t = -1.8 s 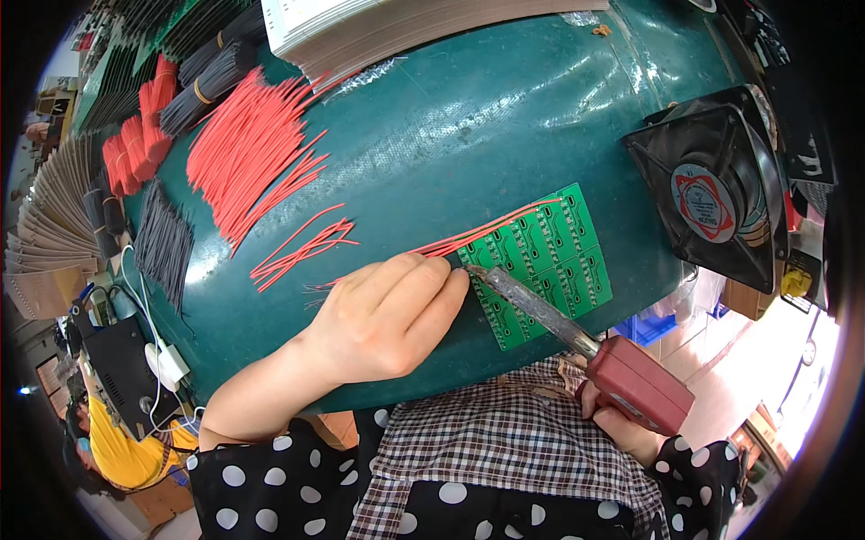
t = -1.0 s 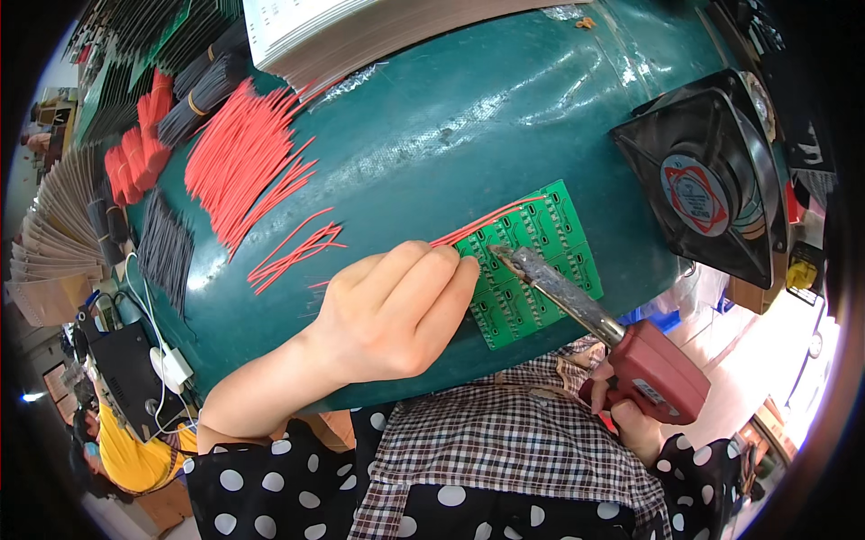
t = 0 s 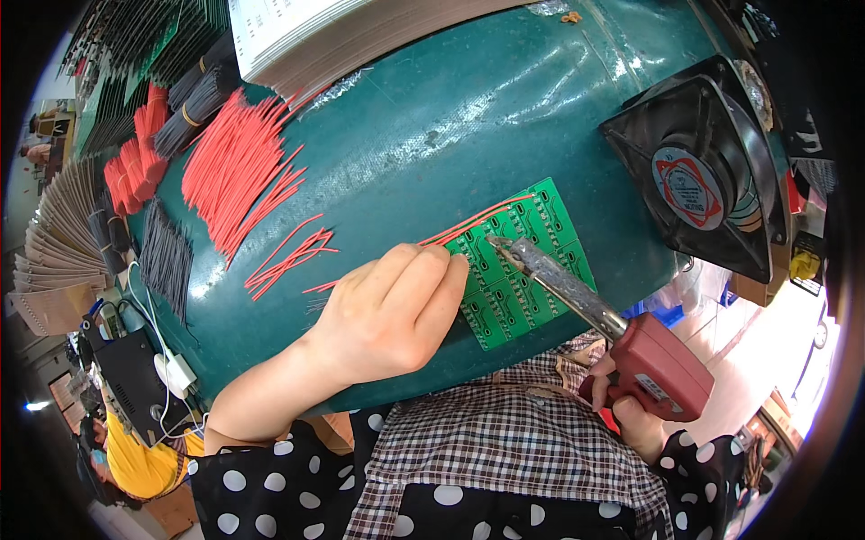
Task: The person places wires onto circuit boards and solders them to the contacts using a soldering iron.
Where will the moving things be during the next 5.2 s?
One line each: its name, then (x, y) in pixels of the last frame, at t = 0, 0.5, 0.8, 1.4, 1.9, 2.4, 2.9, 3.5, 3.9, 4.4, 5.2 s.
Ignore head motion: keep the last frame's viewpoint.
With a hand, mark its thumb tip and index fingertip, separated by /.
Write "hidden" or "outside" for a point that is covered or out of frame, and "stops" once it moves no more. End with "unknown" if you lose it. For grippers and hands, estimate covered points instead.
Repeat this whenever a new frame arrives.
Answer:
soldering gun with dark red body: (631, 342) (634, 337) (628, 341) (642, 334) (642, 334) (626, 340) (633, 342) (640, 340) (654, 338) (653, 339) (636, 343)
left hand: (432, 292)/(450, 258) (450, 288)/(469, 248) (452, 285)/(472, 250) (454, 283)/(473, 247) (465, 268)/(487, 236) (466, 265)/(491, 237) (465, 270)/(493, 238) (468, 276)/(494, 238) (471, 266)/(494, 234) (487, 260)/(514, 230) (484, 262)/(512, 229)
right hand: (604, 413)/(600, 343) (613, 407)/(609, 346) (605, 413)/(603, 345) (624, 405)/(620, 341) (632, 394)/(621, 335) (601, 406)/(606, 359) (597, 407)/(600, 373) (591, 413)/(609, 343) (637, 407)/(629, 340) (646, 404)/(622, 357) (603, 414)/(616, 346)

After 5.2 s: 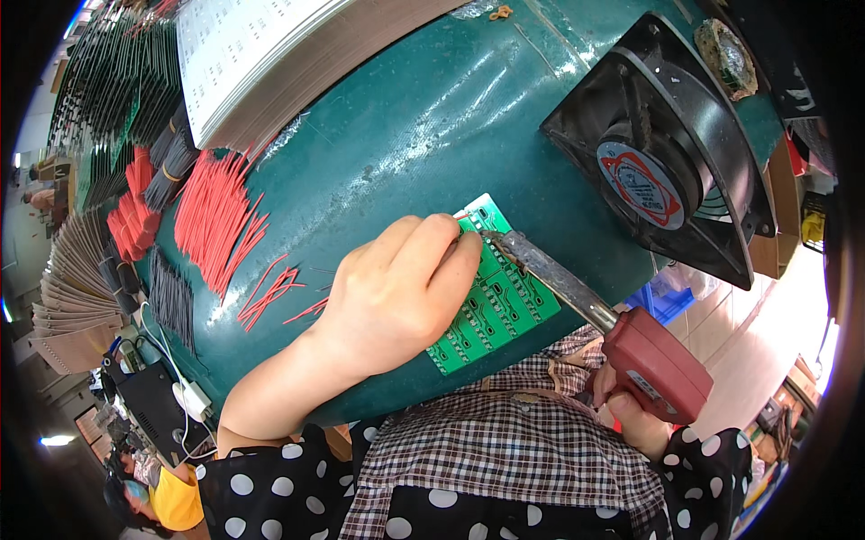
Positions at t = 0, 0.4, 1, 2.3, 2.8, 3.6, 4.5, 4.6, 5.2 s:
soldering gun with dark red body: (624, 335) (629, 331) (646, 338) (738, 359) (675, 335) (666, 348) (662, 333) (665, 324) (541, 307)
small bunch of red wires: (269, 294) (269, 294) (269, 294) (269, 294) (269, 294) (250, 252) (239, 234) (244, 234) (410, 405)
left hand: (443, 274)/(463, 240) (444, 274)/(462, 239) (445, 264)/(467, 233) (261, 261)/(258, 257) (235, 313)/(225, 305) (267, 245)/(269, 232) (246, 223)/(258, 215) (252, 229)/(267, 216) (470, 352)/(477, 358)
right hand: (594, 411)/(605, 339) (602, 409)/(613, 325) (598, 400)/(605, 357) (678, 420)/(717, 331) (640, 412)/(650, 337) (628, 424)/(625, 348) (621, 404)/(624, 341) (618, 390)/(635, 324) (538, 342)/(555, 315)

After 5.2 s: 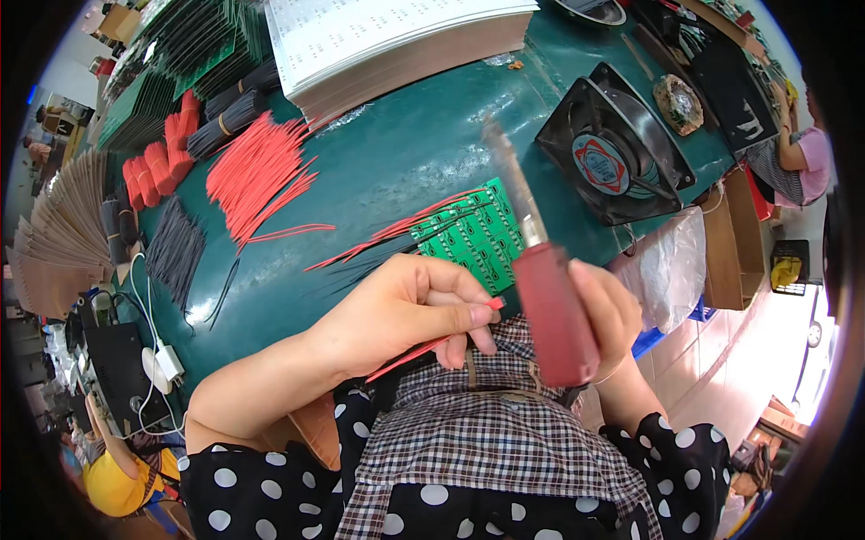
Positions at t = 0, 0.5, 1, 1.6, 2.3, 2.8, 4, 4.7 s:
soldering gun with dark red body: (543, 270) (605, 304) (591, 333) (583, 347) (601, 330) (593, 338) (605, 328) (589, 348)
small bunch of red wires: (432, 343) (311, 248) (325, 255) (327, 262) (329, 262) (340, 255) (348, 251) (351, 254)
left hand: (484, 309)/(486, 320) (408, 279)/(421, 258) (413, 287)/(430, 256) (411, 290)/(430, 258) (414, 286)/(429, 257) (430, 280)/(445, 248) (445, 272)/(463, 239) (444, 266)/(465, 241)
right hand: (537, 312)/(557, 266) (579, 374)/(582, 328) (582, 396)/(572, 346) (559, 407)/(556, 378) (581, 395)/(588, 330) (569, 405)/(565, 359) (590, 389)/(590, 329) (559, 409)/(576, 352)

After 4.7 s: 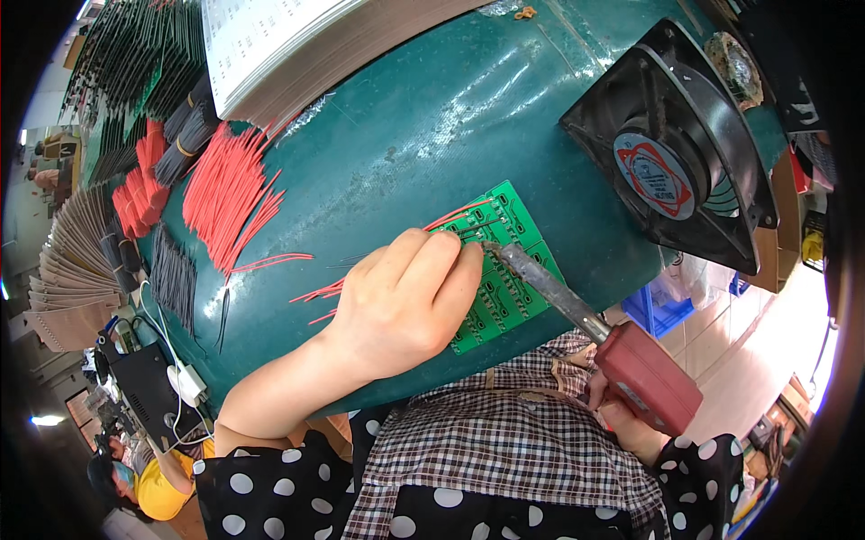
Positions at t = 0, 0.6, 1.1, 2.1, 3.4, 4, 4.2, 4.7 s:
soldering gun with dark red body: (615, 347) (647, 328) (631, 333) (654, 322) (652, 323) (653, 316) (670, 311) (678, 298)
small bunch of red wires: (327, 290) (335, 284) (341, 285) (366, 288) stops
small bunch of black wires: hidden hidden hidden hidden hidden (178, 281) (191, 272) (255, 332)
left hand: (445, 277)/(467, 249) (466, 269)/(490, 238) (466, 258)/(491, 235) (324, 226)/(325, 210) (194, 278)/(189, 271) (173, 280)/(170, 275) (186, 256)/(186, 246) (265, 315)/(275, 312)
right hand: (577, 413)/(600, 350) (633, 399)/(624, 335) (599, 407)/(607, 346) (627, 394)/(638, 333) (630, 394)/(643, 326) (632, 391)/(644, 325) (649, 382)/(661, 325) (624, 347)/(641, 312)

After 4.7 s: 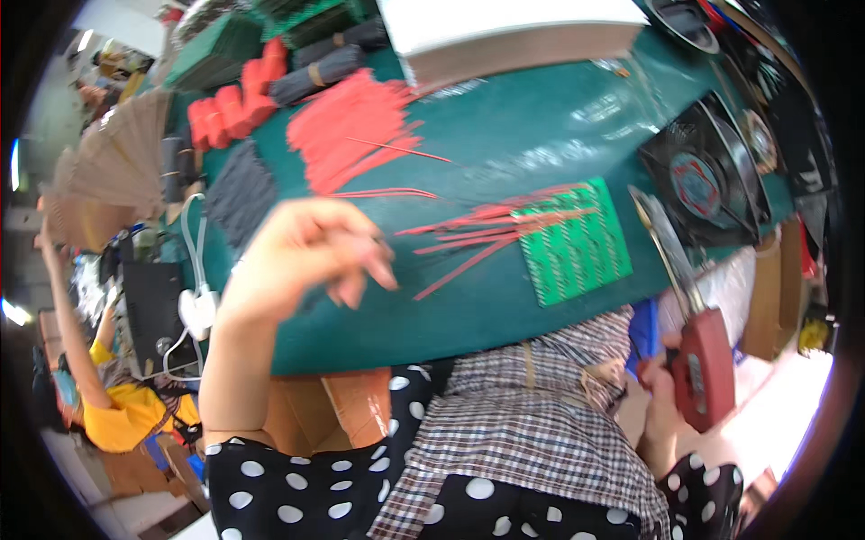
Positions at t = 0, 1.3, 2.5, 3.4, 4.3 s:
soldering gun with dark red body: (700, 329) (658, 357) (644, 373) (640, 382) (659, 361)
small bunch of black wires: (345, 259) (412, 253) (393, 269) (393, 272) (412, 263)
left hand: (367, 244)/(373, 247) (485, 292)/(513, 263) (478, 295)/(502, 261) (482, 285)/(504, 258) (495, 312)/(528, 270)
right hand: (650, 369)/(667, 341) (624, 417)/(630, 370) (603, 430)/(608, 405) (595, 426)/(622, 384) (632, 413)/(639, 370)

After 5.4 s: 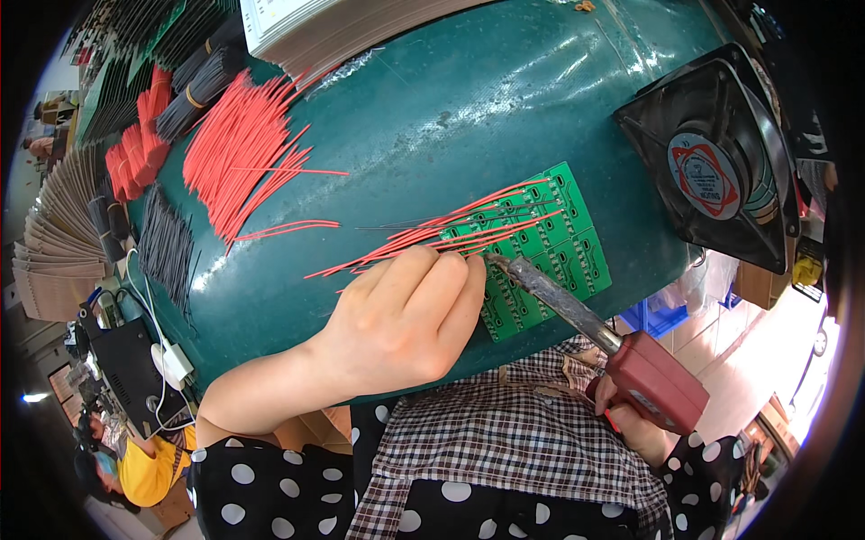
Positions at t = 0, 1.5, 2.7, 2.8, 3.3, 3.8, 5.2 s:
soldering gun with dark red body: (626, 355) (630, 349) (652, 344) (651, 345) (636, 346) (648, 352) (634, 351)
left hand: (440, 301)/(463, 263) (465, 282)/(493, 241) (478, 281)/(512, 246) (477, 281)/(510, 247) (483, 264)/(513, 237) (484, 260)/(514, 235) (517, 252)/(532, 224)
right hand: (589, 419)/(593, 383) (592, 405)/(599, 372) (623, 407)/(628, 345) (623, 407)/(629, 346) (608, 413)/(611, 373) (599, 404)/(629, 355) (595, 389)/(628, 347)

